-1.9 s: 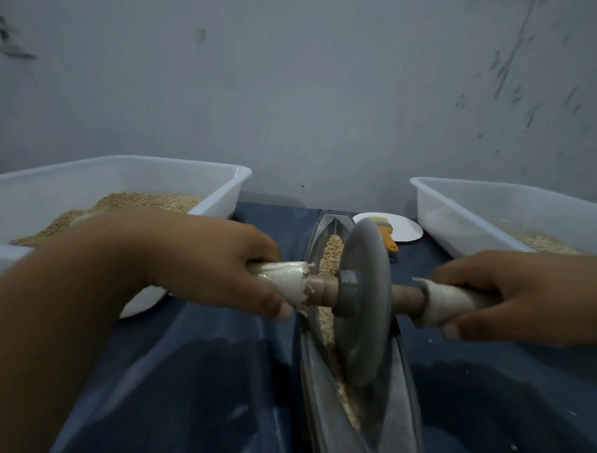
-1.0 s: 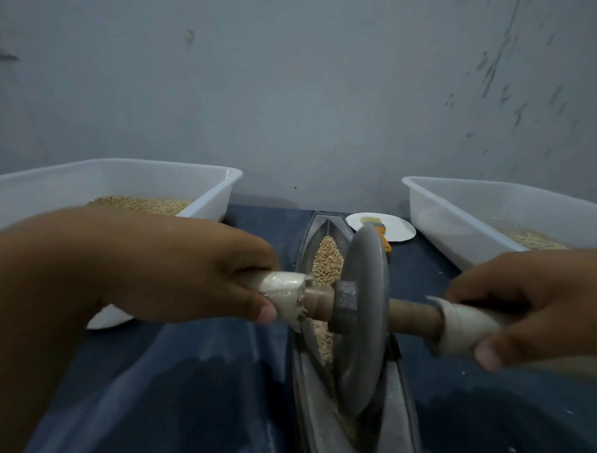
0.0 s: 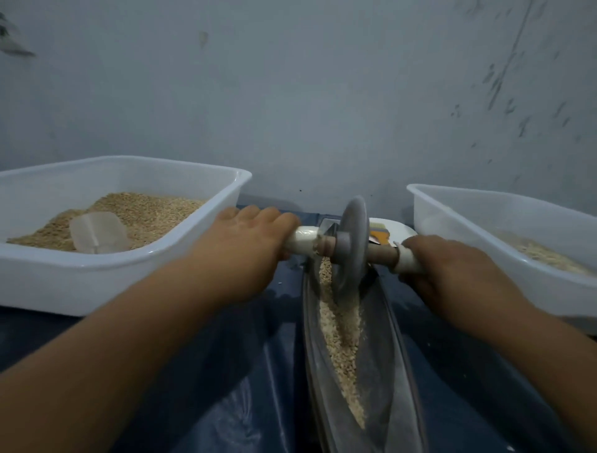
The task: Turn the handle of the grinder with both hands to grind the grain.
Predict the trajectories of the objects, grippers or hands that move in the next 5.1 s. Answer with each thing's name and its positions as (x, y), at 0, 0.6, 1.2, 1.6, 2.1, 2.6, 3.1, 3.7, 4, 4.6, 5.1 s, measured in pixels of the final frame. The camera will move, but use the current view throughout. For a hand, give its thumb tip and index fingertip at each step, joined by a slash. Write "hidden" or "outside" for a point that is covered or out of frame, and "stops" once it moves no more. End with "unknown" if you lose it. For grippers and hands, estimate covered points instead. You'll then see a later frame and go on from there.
metal grinding wheel with two white handles: (352, 249) (351, 249) (341, 246) (344, 244) (346, 255) (348, 261) (353, 267) (349, 251) (354, 262) (348, 248) (347, 252)
left hand: (292, 245)/(301, 225) (292, 244)/(297, 226) (283, 250)/(288, 237) (287, 245)/(293, 228) (286, 258)/(292, 247) (284, 268)/(293, 255) (288, 268)/(296, 256) (294, 250)/(302, 230) (294, 256)/(305, 241) (294, 250)/(299, 231) (293, 253)/(298, 237)
right hand: (397, 275)/(401, 262) (399, 277)/(395, 256) (411, 263)/(402, 248) (410, 262)/(402, 247) (413, 276)/(411, 263) (417, 289)/(415, 274) (417, 300)/(418, 283) (406, 274)/(397, 254) (411, 298)/(403, 280) (404, 267)/(395, 249) (404, 270)/(392, 247)

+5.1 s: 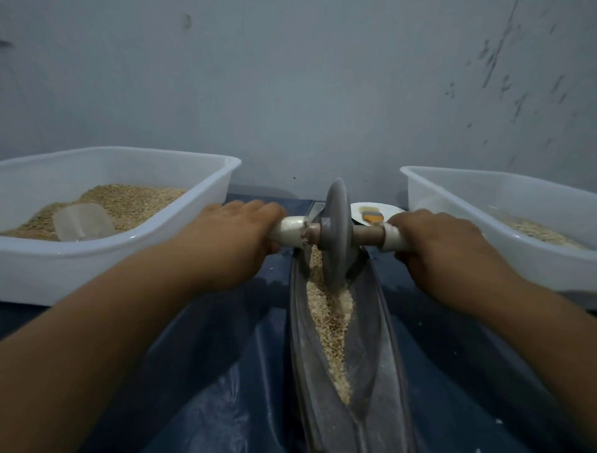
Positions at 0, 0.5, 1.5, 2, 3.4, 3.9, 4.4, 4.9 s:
metal grinding wheel with two white handles: (337, 234) (340, 243) (345, 264) (349, 276) (354, 270) (349, 269) (340, 259) (339, 253)
left hand: (281, 238)/(286, 221) (279, 244)/(285, 230) (274, 267)/(282, 253) (276, 284)/(273, 264) (279, 269)/(277, 257) (273, 272)/(278, 256) (272, 271)/(271, 260) (276, 264)/(278, 252)
right hand: (395, 251)/(383, 229) (399, 269)/(389, 252) (403, 299)/(406, 281) (419, 316)/(406, 287) (415, 306)/(397, 280) (421, 307)/(399, 281) (405, 287)/(399, 270) (400, 276)/(398, 260)

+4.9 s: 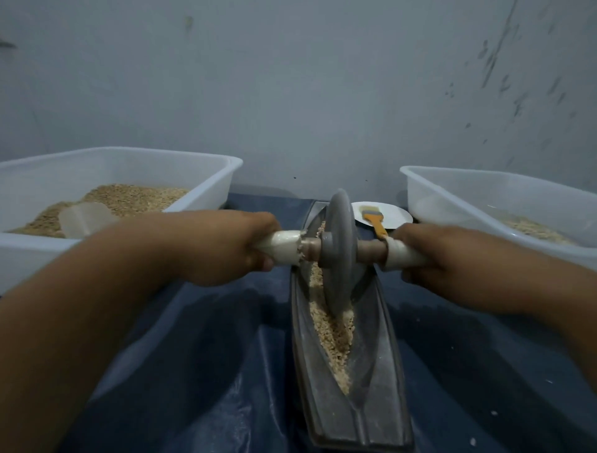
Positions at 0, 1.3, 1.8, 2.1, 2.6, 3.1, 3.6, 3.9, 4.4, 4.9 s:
metal grinding wheel with two white handles: (340, 250) (356, 271) (356, 273) (338, 238) (341, 247) (347, 260) (353, 276) (334, 240) (335, 244) (348, 267)
left hand: (278, 261)/(279, 250) (280, 267)/(282, 255) (278, 270)/(277, 256) (280, 244)/(281, 233) (280, 253)/(282, 243) (278, 259)/(280, 252) (267, 271)/(270, 261) (274, 248)/(280, 236) (271, 251)/(272, 244) (275, 268)/(270, 260)
right hand: (398, 273)/(397, 258) (432, 318)/(400, 286) (422, 320)/(401, 290) (384, 255)/(379, 239) (391, 267)/(387, 254) (398, 290)/(392, 273) (433, 316)/(405, 288) (389, 256)/(383, 241) (391, 263)/(383, 243) (407, 302)/(392, 275)

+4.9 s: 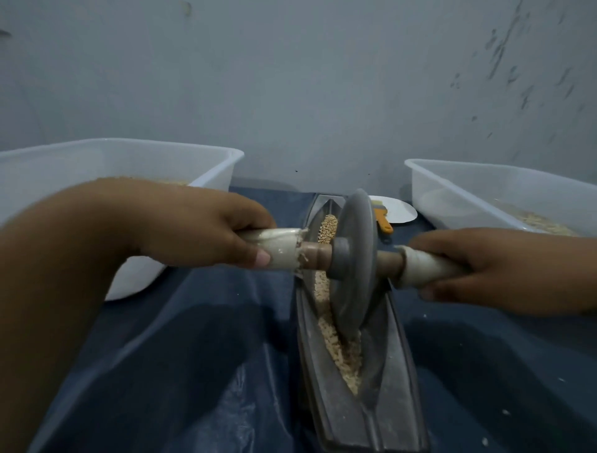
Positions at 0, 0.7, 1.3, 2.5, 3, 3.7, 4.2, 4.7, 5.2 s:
metal grinding wheel with two white handles: (354, 262) (352, 246) (349, 241) (334, 235) (340, 235) (342, 242) (340, 235) (344, 240) (348, 252)
left hand: (279, 263)/(274, 254) (284, 250)/(282, 240) (278, 241)/(285, 226) (265, 259)/(259, 239) (266, 237)/(260, 230) (266, 258)/(263, 241) (270, 242)/(266, 231) (269, 242)/(263, 234) (260, 263)/(260, 249)
right hand: (416, 298)/(400, 270) (393, 271)/(398, 257) (389, 268)/(396, 254) (397, 246)/(384, 228) (397, 252)/(391, 236) (404, 266)/(400, 248) (398, 257)/(394, 240) (398, 262)/(396, 244) (411, 281)/(401, 256)

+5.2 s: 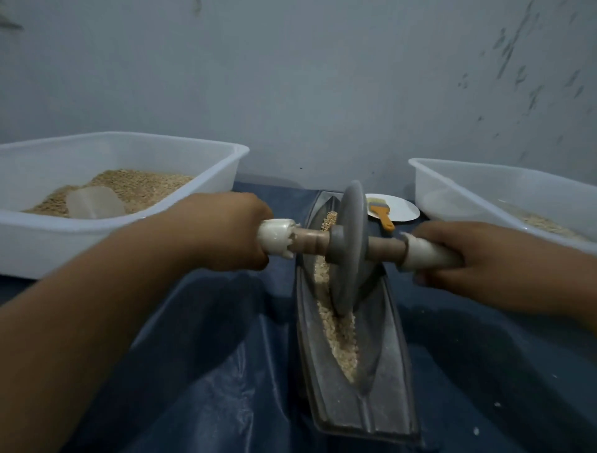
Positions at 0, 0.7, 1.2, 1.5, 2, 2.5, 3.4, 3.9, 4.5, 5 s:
metal grinding wheel with two white handles: (349, 247) (343, 237) (345, 237) (362, 268) (357, 265) (356, 258) (346, 240) (348, 249) (345, 242) (343, 232)
left hand: (263, 256)/(263, 242) (267, 249)/(265, 237) (266, 250)/(263, 239) (261, 291)/(259, 260) (257, 286)/(257, 259) (261, 277)/(260, 253) (264, 253)/(266, 239) (264, 274)/(261, 254) (272, 253)/(271, 239) (273, 238)/(272, 227)
right hand: (410, 276)/(401, 253) (400, 257)/(397, 242) (402, 262)/(407, 246) (455, 315)/(416, 279) (439, 311)/(411, 277) (427, 301)/(414, 272) (399, 266)/(394, 245) (403, 281)/(397, 254) (400, 271)/(407, 257) (398, 243)/(412, 241)

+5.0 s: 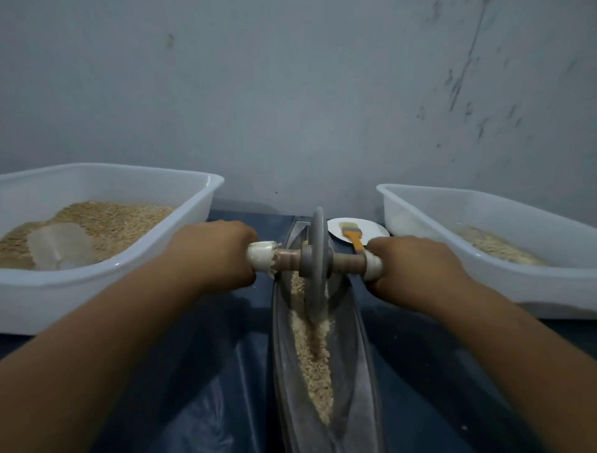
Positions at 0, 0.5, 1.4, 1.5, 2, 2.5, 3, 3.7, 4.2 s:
metal grinding wheel with two white handles: (317, 262) (316, 258) (312, 240) (316, 239) (318, 254) (318, 255) (318, 248) (325, 256) (321, 246)
left hand: (249, 272)/(247, 261) (250, 278)/(246, 263) (261, 250)/(258, 242) (265, 244)/(261, 234) (256, 273)/(258, 258) (258, 274)/(255, 259) (263, 263)/(264, 251) (261, 272)/(263, 258) (268, 259)/(270, 243)
right hand: (368, 271)/(381, 269) (363, 281)/(373, 270) (352, 245)/(362, 244) (353, 245)/(364, 245) (354, 284)/(363, 272) (355, 286)/(362, 272) (348, 270)/(359, 261) (356, 295)/(362, 281) (346, 267)/(357, 260)

